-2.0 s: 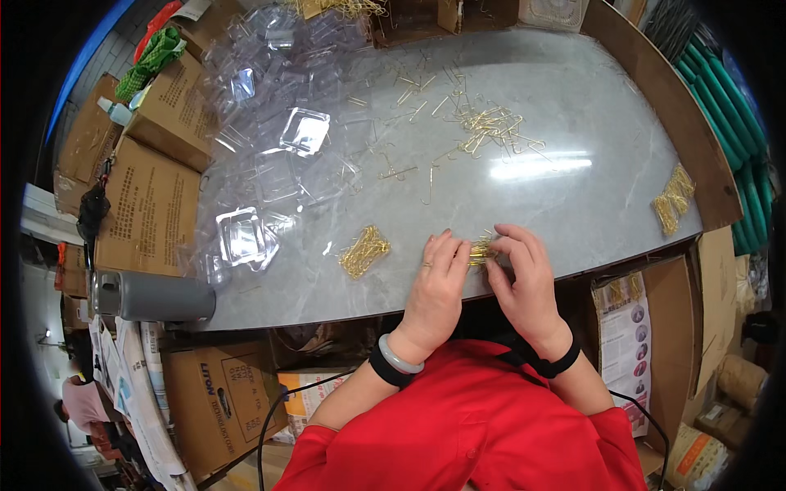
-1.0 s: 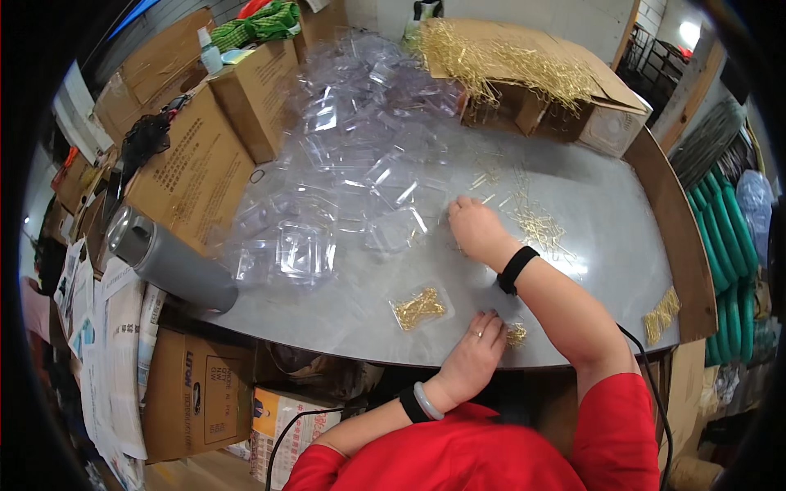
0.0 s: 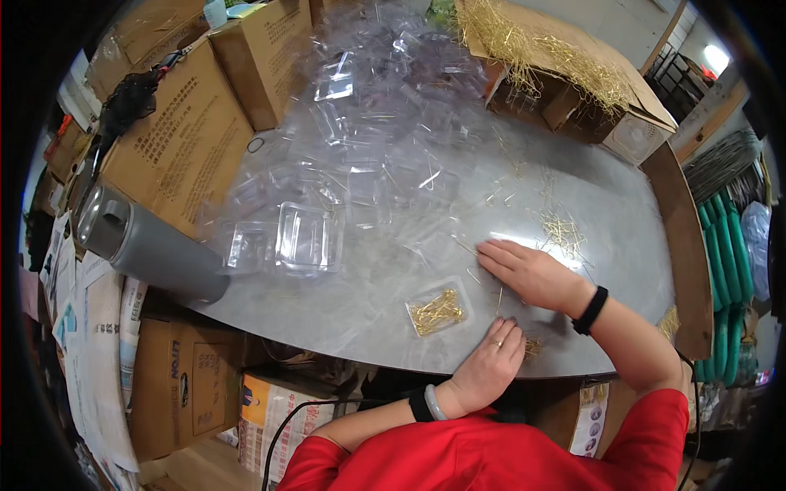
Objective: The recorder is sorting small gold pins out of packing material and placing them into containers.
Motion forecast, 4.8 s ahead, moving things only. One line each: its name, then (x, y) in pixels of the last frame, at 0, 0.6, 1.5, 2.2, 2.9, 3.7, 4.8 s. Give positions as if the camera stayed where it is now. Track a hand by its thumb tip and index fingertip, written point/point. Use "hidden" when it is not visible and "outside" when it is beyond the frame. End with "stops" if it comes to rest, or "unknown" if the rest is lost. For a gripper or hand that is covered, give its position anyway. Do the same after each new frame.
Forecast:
left hand: (513, 362)/(521, 336) (512, 362)/(520, 336) (503, 357)/(518, 334) (501, 350)/(518, 324) (498, 348)/(521, 318) (499, 350)/(517, 326) (502, 353)/(520, 324)
right hand: (509, 278)/(486, 257) (495, 280)/(479, 253) (525, 316)/(506, 297) (548, 336)/(556, 312) (550, 343)/(553, 313) (527, 349)/(534, 334) (518, 356)/(530, 325)

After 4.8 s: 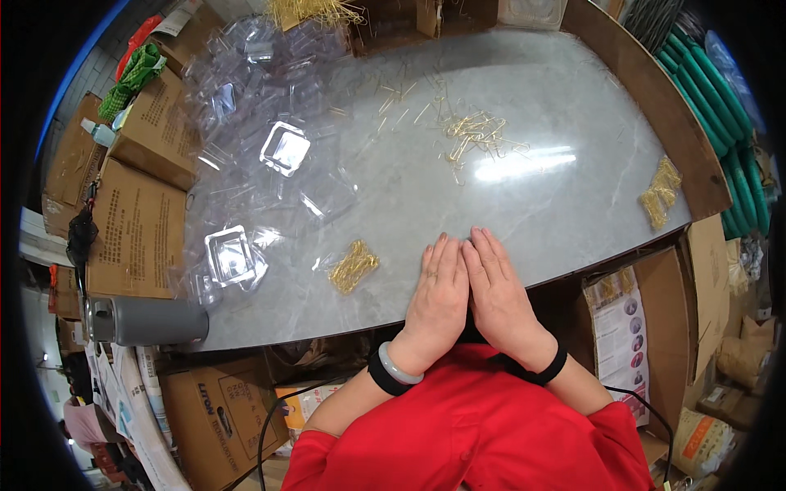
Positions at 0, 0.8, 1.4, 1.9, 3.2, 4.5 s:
clear plastic tray of gold pins: (352, 266) (352, 266) (436, 258) (437, 345) (428, 269) (453, 262)
left hand: (458, 282)/(462, 245) (329, 279)/(326, 283) (409, 270)/(414, 275) (413, 345)/(416, 351) (413, 280)/(404, 251) unknown
right hand: (477, 280)/(468, 242) (480, 268)/(469, 244) (480, 267)/(469, 243) (477, 271)/(463, 245) (450, 268)/(446, 259) (482, 255)/(480, 235)

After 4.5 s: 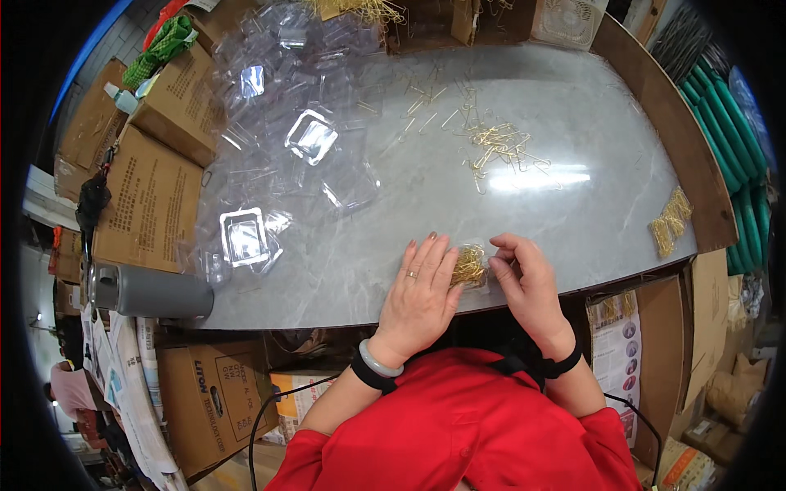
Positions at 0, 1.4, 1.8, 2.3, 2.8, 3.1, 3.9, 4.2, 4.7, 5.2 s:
clear plastic tray of gold pins: (467, 266) (468, 271) (464, 267) (456, 272) (462, 268) (466, 267) (459, 271) (447, 290) (572, 249) (647, 242)
right hand: (494, 262)/(494, 242) (497, 256)/(493, 237) (499, 257)/(498, 233) (491, 254)/(497, 248) (477, 231)/(489, 238) (482, 233)/(492, 241) (469, 290)/(472, 247) (452, 309)/(457, 251) (548, 264)/(585, 243) (626, 238)/(656, 241)

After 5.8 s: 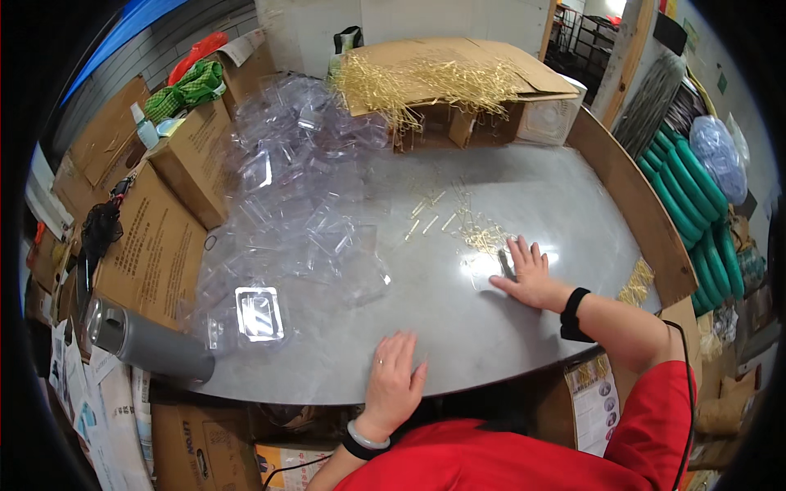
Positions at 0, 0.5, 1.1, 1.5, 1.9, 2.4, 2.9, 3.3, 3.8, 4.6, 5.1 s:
loose pile of gold pins: (484, 241) (444, 287) (451, 335) (450, 329) (449, 330) (452, 334) (447, 341) (442, 341) (442, 342) (449, 345) (457, 349)
left hand: (425, 364)/(415, 335) (435, 369)/(414, 332) (457, 370)/(413, 326) (456, 357)/(425, 321) (460, 370)/(427, 333) (448, 364)/(437, 325) (457, 364)/(420, 332) (430, 362)/(428, 336) (444, 356)/(420, 325) (454, 363)/(438, 325) (449, 364)/(447, 335)
right hand: (491, 281)/(510, 240) (451, 318)/(438, 286) (482, 364)/(491, 331) (491, 346)/(489, 331) (482, 343)/(477, 324) (468, 373)/(470, 352) (490, 350)/(484, 326) (463, 341)/(442, 316) (427, 289)/(430, 273) (463, 345)/(454, 322) (427, 303)/(423, 300)

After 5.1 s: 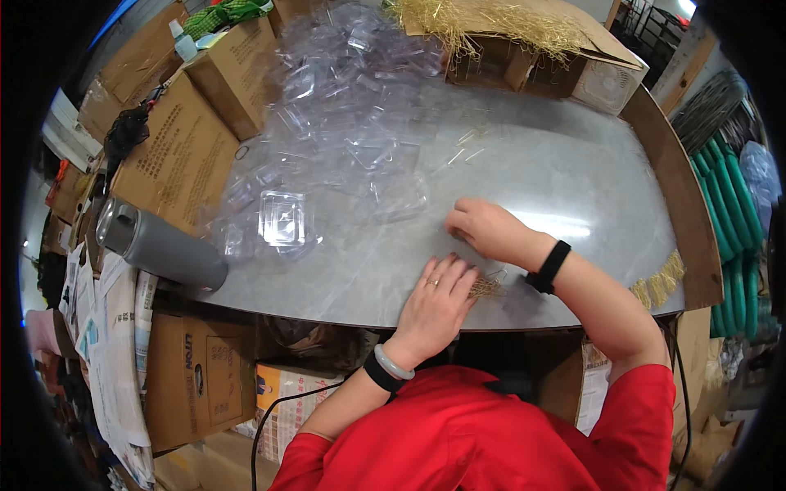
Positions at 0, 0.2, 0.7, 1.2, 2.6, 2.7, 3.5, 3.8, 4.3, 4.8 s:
loose pile of gold pins: (484, 285) (476, 285) (482, 289) (471, 288) (448, 293) (448, 293) (447, 294) (446, 296) (460, 295) (473, 293)
left hand: (471, 303)/(475, 270) (468, 299)/(465, 260) (474, 305)/(475, 266) (465, 310)/(466, 257) (432, 306)/(430, 277) (432, 304)/(431, 279) (433, 282)/(441, 269) (434, 321)/(431, 273) (451, 288)/(453, 262) (466, 316)/(466, 263)
right hand: (460, 234)/(456, 230) (485, 263)/(475, 260) (504, 291)/(493, 270) (487, 306)/(481, 259) (465, 309)/(465, 284) (465, 308)/(466, 285) (468, 306)/(463, 284) (462, 306)/(462, 277) (447, 287)/(456, 252) (469, 312)/(478, 269)

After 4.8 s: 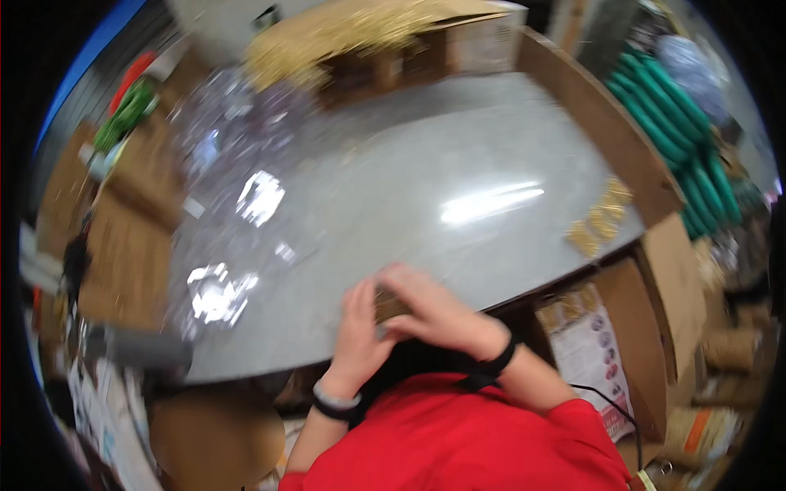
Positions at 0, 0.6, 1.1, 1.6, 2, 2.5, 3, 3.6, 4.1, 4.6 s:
loose pile of gold pins: (389, 304) (374, 312) (388, 307) (391, 301) (390, 297) (380, 307) (371, 310) (374, 304) (389, 294) (392, 294)
empty clear plastic tray: (289, 242) (289, 242) (289, 242) (289, 242) (289, 242) (289, 242) (289, 242) (289, 242) (284, 241) (339, 356)
left hand: (397, 327)/(372, 279) (361, 331)/(351, 326) (383, 325)/(367, 286) (380, 322)/(376, 292) (382, 323)/(377, 291) (371, 319)/(368, 286) (373, 322)/(365, 293) (402, 340)/(355, 306) (295, 254)/(284, 216) (327, 345)/(353, 324)
right hand: (390, 324)/(382, 281) (394, 329)/(376, 296) (406, 306)/(398, 265) (400, 326)/(388, 261) (404, 314)/(388, 271) (384, 320)/(373, 283) (389, 319)/(369, 292) (404, 314)/(386, 291) (414, 291)/(402, 279) (416, 295)/(405, 280)

